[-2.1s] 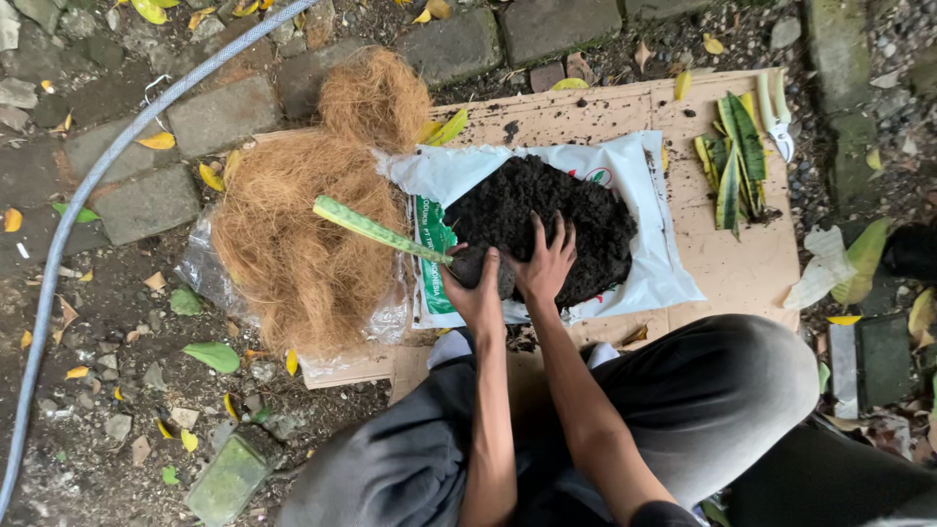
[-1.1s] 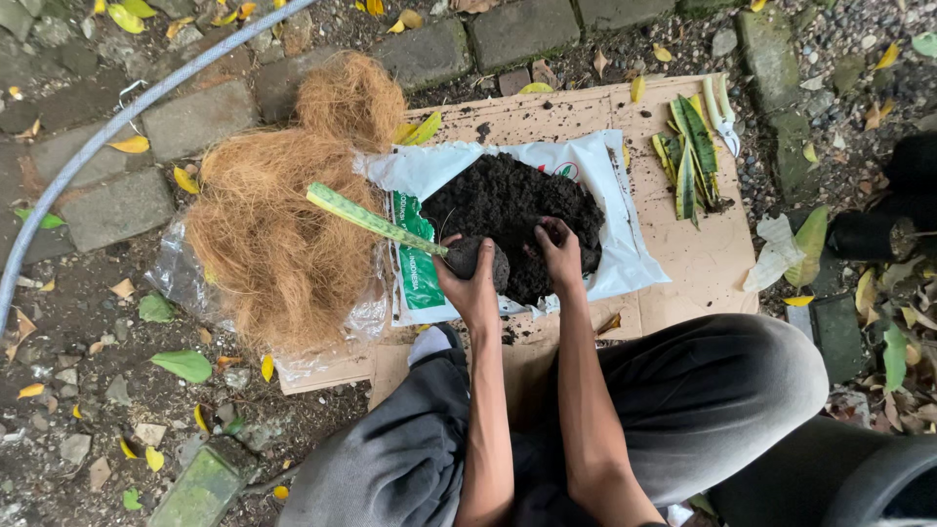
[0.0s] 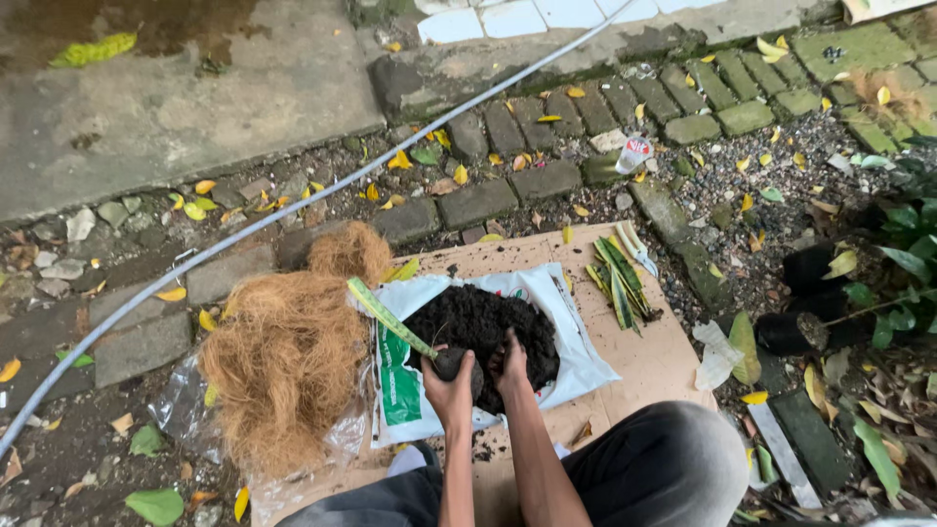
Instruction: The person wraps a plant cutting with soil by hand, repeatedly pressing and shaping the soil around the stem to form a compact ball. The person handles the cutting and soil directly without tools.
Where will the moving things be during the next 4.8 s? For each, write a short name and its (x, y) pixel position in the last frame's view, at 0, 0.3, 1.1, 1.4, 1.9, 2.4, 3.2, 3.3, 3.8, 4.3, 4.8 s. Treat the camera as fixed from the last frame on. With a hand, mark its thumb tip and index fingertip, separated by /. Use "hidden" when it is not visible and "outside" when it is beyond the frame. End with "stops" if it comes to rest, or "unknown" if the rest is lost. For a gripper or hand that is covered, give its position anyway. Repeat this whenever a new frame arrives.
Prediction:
snake plant cutting with soil ball: (447, 362) (451, 352) (467, 320) (476, 313) (477, 314) (467, 311) (484, 327) (478, 324) (494, 321) (466, 328) (492, 334)
left hand: (470, 354)/(448, 350) (474, 347)/(451, 343) (467, 310)/(465, 308) (488, 304)/(483, 297) (488, 308)/(492, 300) (487, 301)/(473, 303) (503, 318)/(488, 316) (497, 314)/(483, 315) (513, 319)/(492, 306) (471, 308)/(469, 312) (507, 318)/(502, 316)
right hand: (514, 329)/(506, 341) (512, 330)/(507, 330) (501, 317)/(486, 311) (509, 313)/(498, 291) (518, 302)/(516, 271) (520, 299)/(495, 292) (509, 304)/(490, 303) (503, 305)/(491, 298) (518, 304)/(494, 306) (518, 300)/(483, 304) (543, 303)/(501, 303)

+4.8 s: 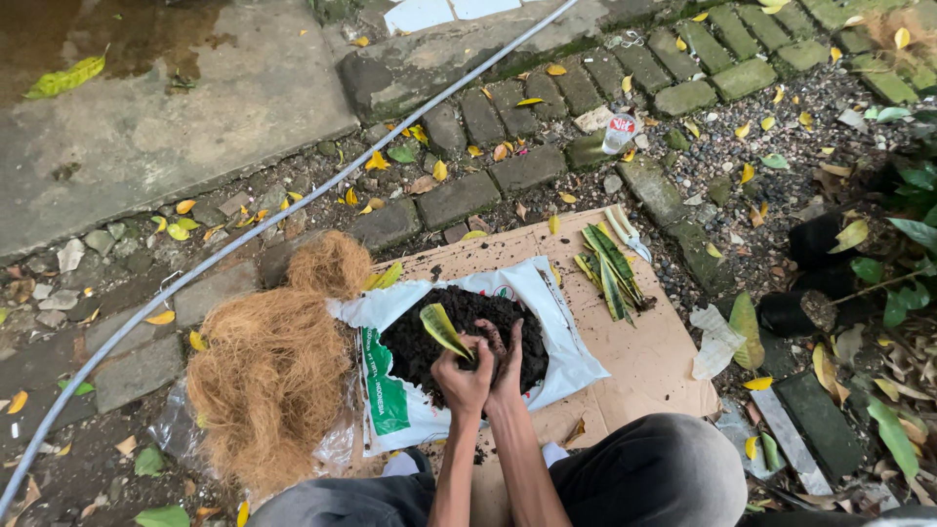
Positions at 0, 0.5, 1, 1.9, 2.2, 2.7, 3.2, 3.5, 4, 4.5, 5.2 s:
snake plant cutting with soil ball: (468, 359) (464, 363) (436, 371) (444, 366) (440, 366) (443, 362) (443, 365) (444, 369) (446, 365) (455, 347) (442, 356)
left hand: (481, 341)/(477, 340) (483, 349)/(471, 349) (434, 347)/(438, 356) (437, 342)/(446, 353) (435, 338)/(444, 350) (441, 335)/(447, 346) (440, 338)/(445, 348) (440, 341)/(443, 350) (445, 337)/(448, 348) (461, 324)/(459, 333) (455, 344)/(451, 345)
right hand: (520, 324)/(479, 326) (517, 336)/(477, 347) (489, 337)/(472, 336) (476, 350)/(492, 344) (483, 337)/(479, 334) (489, 333)/(481, 334) (479, 336)/(479, 332) (493, 333)/(479, 336) (479, 335)/(479, 340) (492, 339)/(488, 327) (472, 353)/(475, 332)

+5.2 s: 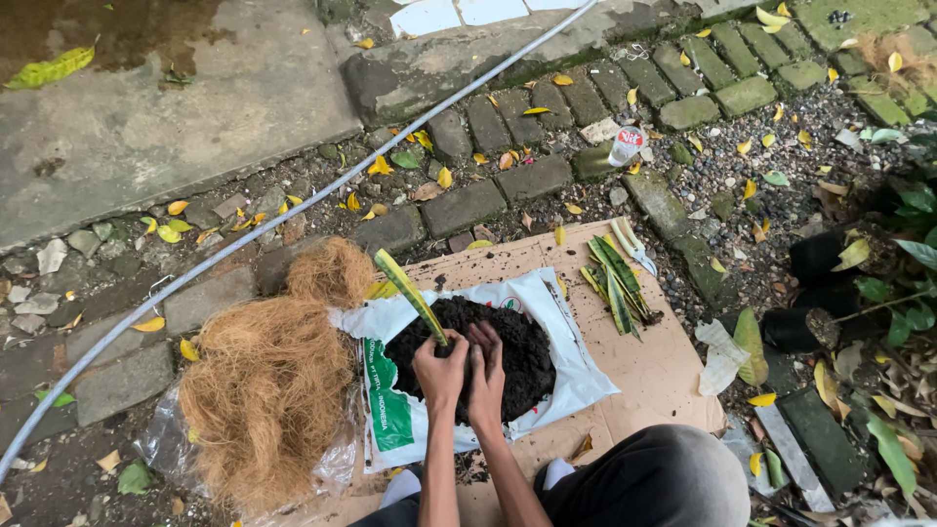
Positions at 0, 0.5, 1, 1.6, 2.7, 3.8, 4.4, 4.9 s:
snake plant cutting with soil ball: (447, 348) (463, 362) (464, 377) (458, 383) (409, 357) (397, 367) (409, 371) (426, 376)
left hand: (459, 336)/(455, 337) (481, 341)/(472, 349) (475, 355)/(467, 361) (481, 364)/(463, 361) (425, 348)/(410, 345) (408, 364)/(383, 360) (375, 378)/(405, 354) (403, 373)/(405, 363)
right hand: (478, 346)/(480, 324) (499, 350)/(473, 356) (496, 351)/(458, 349) (492, 360)/(453, 371) (454, 375)/(498, 341) (471, 359)/(474, 332) (499, 357)/(493, 353) (512, 363)/(506, 355)

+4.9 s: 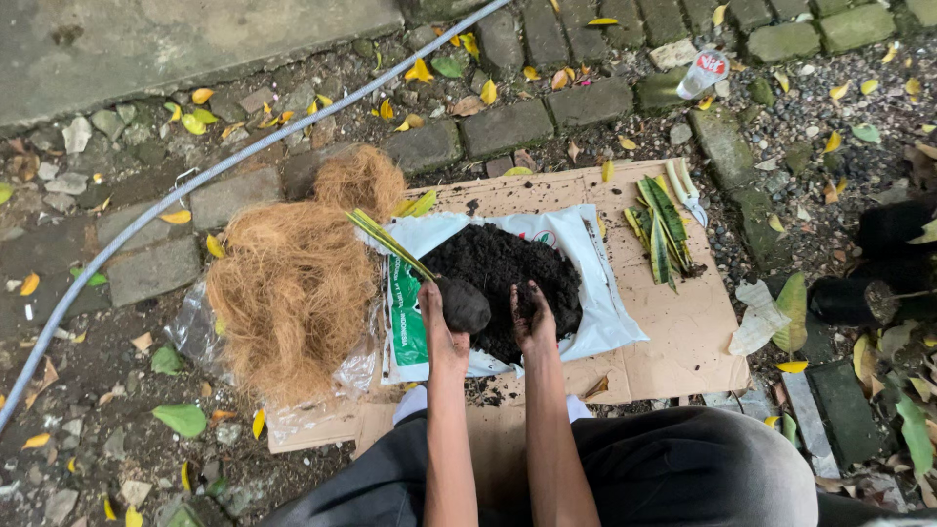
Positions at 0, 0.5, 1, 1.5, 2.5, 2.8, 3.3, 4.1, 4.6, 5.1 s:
snake plant cutting with soil ball: (452, 294) (467, 294) (472, 290) (486, 282) (480, 288) (488, 286) (488, 291) (474, 304) stops
left hand: (430, 289)/(431, 278) (451, 281)/(455, 276) (487, 281)/(468, 267) (503, 276)/(490, 263) (480, 276)/(481, 278) (485, 277)/(484, 277) (485, 274)/(481, 273) (480, 288)/(472, 280) (468, 279)/(467, 281) (481, 284)/(480, 288)
right hand: (536, 290)/(532, 281) (556, 284)/(540, 304) (556, 282)/(544, 275) (522, 278)/(506, 252) (555, 275)/(525, 250) (514, 277)/(501, 258) (559, 280)/(517, 260) (535, 281)/(492, 276) (514, 282)/(477, 283) (518, 284)/(471, 296)

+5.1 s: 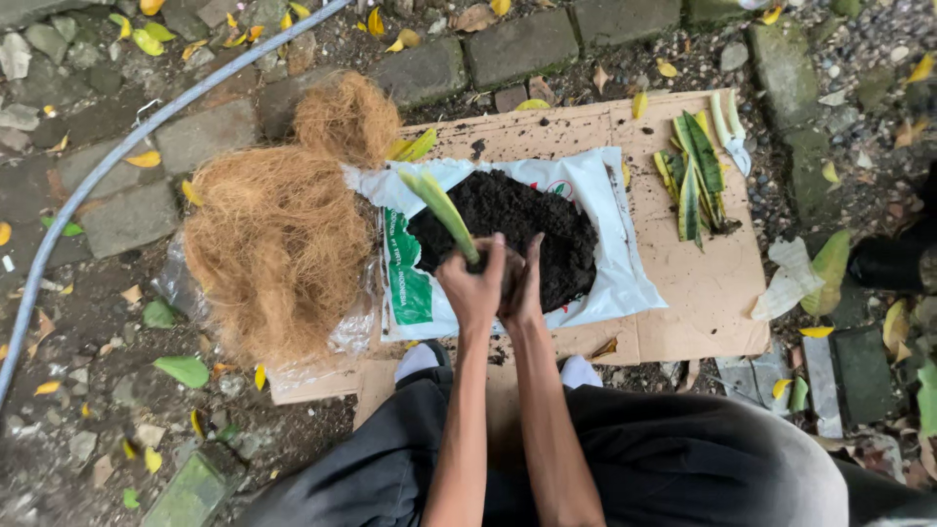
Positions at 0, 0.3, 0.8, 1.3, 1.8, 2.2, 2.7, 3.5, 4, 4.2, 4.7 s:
snake plant cutting with soil ball: (480, 262) (488, 270) (483, 271) (486, 257) (449, 261) (427, 254) (428, 258) (436, 258) (447, 254) (459, 252) (461, 260)
left hand: (496, 241)/(494, 245) (513, 253)/(505, 253) (498, 252)/(491, 248) (513, 248)/(489, 232) (470, 246)/(455, 244) (447, 240)/(431, 234) (447, 242)/(430, 239) (446, 249)/(427, 237) (442, 251)/(440, 238) (446, 255)/(450, 236) (433, 252)/(463, 240)
right hand: (538, 238)/(484, 252) (541, 247)/(498, 246) (542, 240)/(501, 250) (532, 238)/(500, 225) (481, 266)/(532, 225) (469, 249)/(508, 205) (500, 238)/(514, 220) (526, 224)/(529, 219) (503, 259)/(535, 234) (500, 290)/(517, 245) (545, 243)/(542, 248)

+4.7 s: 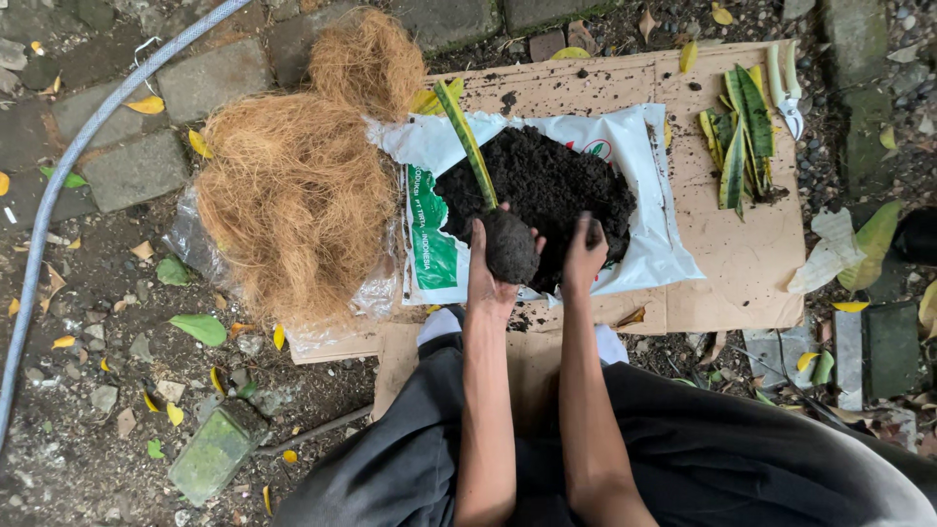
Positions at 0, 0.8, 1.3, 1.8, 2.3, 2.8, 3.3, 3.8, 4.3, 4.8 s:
snake plant cutting with soil ball: (502, 231) (549, 231) (552, 242) (558, 244) (541, 233) (531, 233) (550, 246) (581, 255) (585, 254) (467, 234)
left hand: (473, 223)/(504, 209) (550, 224)/(541, 206) (553, 226)/(544, 210) (580, 245)/(564, 215) (554, 238)/(534, 206) (538, 231)/(521, 207) (575, 239)/(550, 217) (619, 253)/(604, 238) (620, 242)/(602, 240) (490, 218)/(461, 213)
right hand: (586, 213)/(579, 217) (593, 231)/(582, 202) (636, 239)/(630, 185) (613, 217)/(593, 198) (640, 225)/(612, 199) (620, 241)/(612, 178) (622, 224)/(565, 217) (639, 226)/(586, 235) (620, 232)/(590, 227) (539, 230)/(586, 199)

